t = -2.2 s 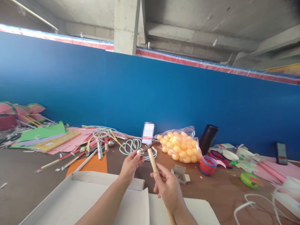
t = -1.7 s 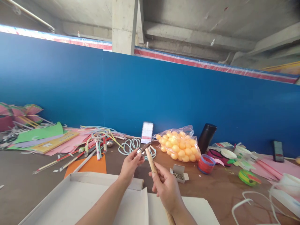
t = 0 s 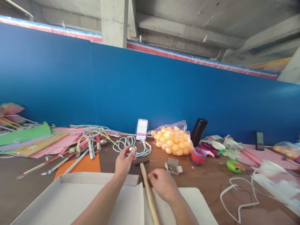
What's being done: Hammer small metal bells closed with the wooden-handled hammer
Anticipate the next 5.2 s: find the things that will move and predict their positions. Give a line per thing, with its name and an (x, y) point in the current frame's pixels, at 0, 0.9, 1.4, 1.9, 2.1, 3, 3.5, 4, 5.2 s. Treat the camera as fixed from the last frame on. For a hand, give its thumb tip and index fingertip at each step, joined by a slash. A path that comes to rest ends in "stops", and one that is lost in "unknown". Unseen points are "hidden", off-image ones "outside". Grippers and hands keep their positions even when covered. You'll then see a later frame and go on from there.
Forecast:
small round metal bell: (133, 149) (134, 150) (135, 151) (137, 151) (137, 151) (137, 151) (145, 155) (149, 159) (149, 161)
left hand: (135, 150)/(132, 146) (136, 151)/(134, 147) (137, 151)/(134, 147) (138, 152)/(135, 147) (138, 152)/(135, 146) (139, 152)/(136, 147) (144, 155)/(145, 151) (146, 159)/(151, 154) (148, 161)/(152, 156)
right hand: (153, 173)/(151, 177) (171, 166)/(170, 170) (171, 167)/(170, 170) (171, 168)/(170, 171) (172, 168)/(171, 171) (173, 158)/(173, 158) (163, 158)/(163, 157) (160, 158)/(160, 157) (156, 160)/(155, 160)

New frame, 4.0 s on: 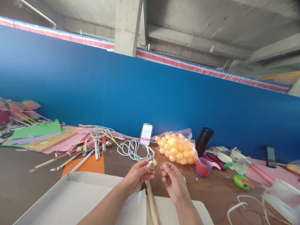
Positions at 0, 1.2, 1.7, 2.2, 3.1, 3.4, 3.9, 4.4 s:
small round metal bell: (153, 164) (153, 166) (154, 168) (153, 169) stops
left hand: (151, 164)/(155, 160) (153, 167)/(156, 162) (153, 168)/(156, 162) (153, 169)/(156, 164) (153, 169)/(157, 166) stops
right hand: (165, 165)/(164, 164) (161, 167)/(159, 166) (160, 167)/(158, 167) (159, 168)/(158, 170) stops

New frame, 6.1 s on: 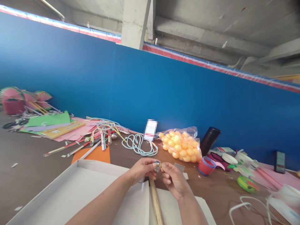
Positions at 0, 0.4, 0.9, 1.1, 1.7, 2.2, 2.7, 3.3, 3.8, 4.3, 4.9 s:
wooden-handled hammer: (154, 191) (154, 191) (154, 191) (154, 191) (154, 191) (154, 191) (154, 191) (154, 191) (154, 191) (154, 191) (152, 183)
small round metal bell: (157, 166) (158, 166) (157, 166) (157, 166) (157, 168) (158, 164) (157, 165) (157, 164) (157, 164) (157, 165) (147, 151)
left hand: (158, 165)/(162, 163) (158, 165)/(162, 164) (158, 165)/(162, 164) (158, 165)/(162, 164) (158, 166)/(162, 166) (156, 162)/(160, 164) (155, 161)/(159, 166) (155, 161)/(159, 164) (156, 162)/(162, 160) (157, 163)/(163, 160) (147, 151)/(148, 147)
right hand: (164, 164)/(163, 168) (163, 165)/(164, 168) (163, 165)/(164, 168) (163, 165)/(164, 167) (162, 166)/(163, 166) (165, 162)/(163, 160) (159, 168)/(158, 158) (159, 167)/(159, 159) (163, 162)/(160, 159) (163, 162)/(159, 161) (154, 183)/(155, 179)

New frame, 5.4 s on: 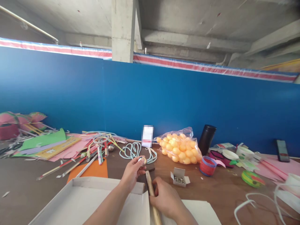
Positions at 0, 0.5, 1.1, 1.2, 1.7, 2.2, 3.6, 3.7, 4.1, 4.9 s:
wooden-handled hammer: (152, 194) (161, 184) (156, 174) (156, 174) (157, 173) (156, 174) (155, 175) (156, 174) (155, 175) (155, 192)
left hand: (144, 159)/(145, 157) (140, 156)/(143, 156) (141, 157)/(141, 154) (141, 157)/(142, 154) (140, 157)/(141, 154) (140, 157)/(141, 154) stops
right hand: (155, 197)/(154, 188) (159, 182)/(158, 179) (156, 174)/(154, 164) (155, 175)/(154, 164) (155, 174)/(155, 164) (156, 174)/(155, 164) (155, 174)/(153, 165) (155, 174)/(154, 165) (154, 175)/(153, 166) (165, 175)/(162, 177)

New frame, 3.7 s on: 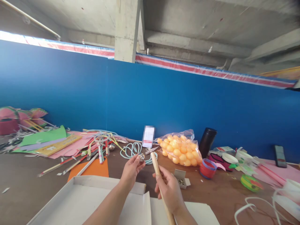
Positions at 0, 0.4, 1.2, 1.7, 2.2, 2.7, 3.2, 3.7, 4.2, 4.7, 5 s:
wooden-handled hammer: (158, 175) (157, 176) (156, 196) stops
small round metal bell: (142, 157) (142, 158) (141, 158) (141, 159) (143, 159) (144, 159) (144, 160) (144, 160) (145, 160) (146, 159) (152, 163)
left hand: (140, 156)/(141, 155) (140, 156)/(141, 155) (140, 156)/(140, 155) (141, 157)/(141, 155) (143, 157)/(142, 155) (143, 157)/(142, 156) (144, 158)/(143, 156) (144, 158)/(144, 156) (145, 158)/(144, 156) (144, 158)/(145, 156) (149, 161)/(151, 157)
right hand: (157, 174)/(155, 165) (156, 175)/(154, 166) (165, 176)/(163, 178) (182, 177)/(179, 180) (179, 179)/(179, 182) (180, 181)/(179, 184) (178, 181)/(177, 184) (179, 180)/(177, 183) (179, 179)/(177, 182) (172, 165)/(172, 168) (169, 166)/(168, 169)

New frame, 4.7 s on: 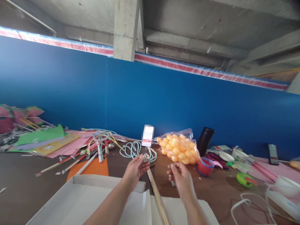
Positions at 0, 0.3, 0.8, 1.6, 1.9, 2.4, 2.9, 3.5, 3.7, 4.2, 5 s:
wooden-handled hammer: (156, 191) (156, 191) (156, 191) (156, 191) (156, 191) (156, 191) (156, 191) (156, 191) (156, 191) (158, 188) (157, 172)
small round metal bell: (146, 158) (152, 162) (156, 168) (157, 170) (157, 171) (157, 171) (156, 172) (156, 169) (151, 163) (143, 157) (142, 156)
left hand: (144, 157)/(145, 155) (148, 160)/(151, 156) (155, 167)/(157, 161) (155, 168)/(158, 165) (156, 168)/(159, 165) (156, 169)/(159, 166) (156, 169)/(159, 166) (155, 167)/(157, 163) (150, 162)/(152, 158) (143, 156)/(143, 153) (141, 155)/(141, 154)
right hand: (172, 164)/(172, 166) (168, 164)/(168, 167) (162, 167)/(160, 168) (162, 171)/(161, 172) (162, 171)/(161, 172) (162, 171)/(162, 173) (161, 172)/(161, 172) (162, 168)/(162, 171) (157, 178)/(160, 179) (158, 184)/(156, 182) (157, 173)/(157, 162)

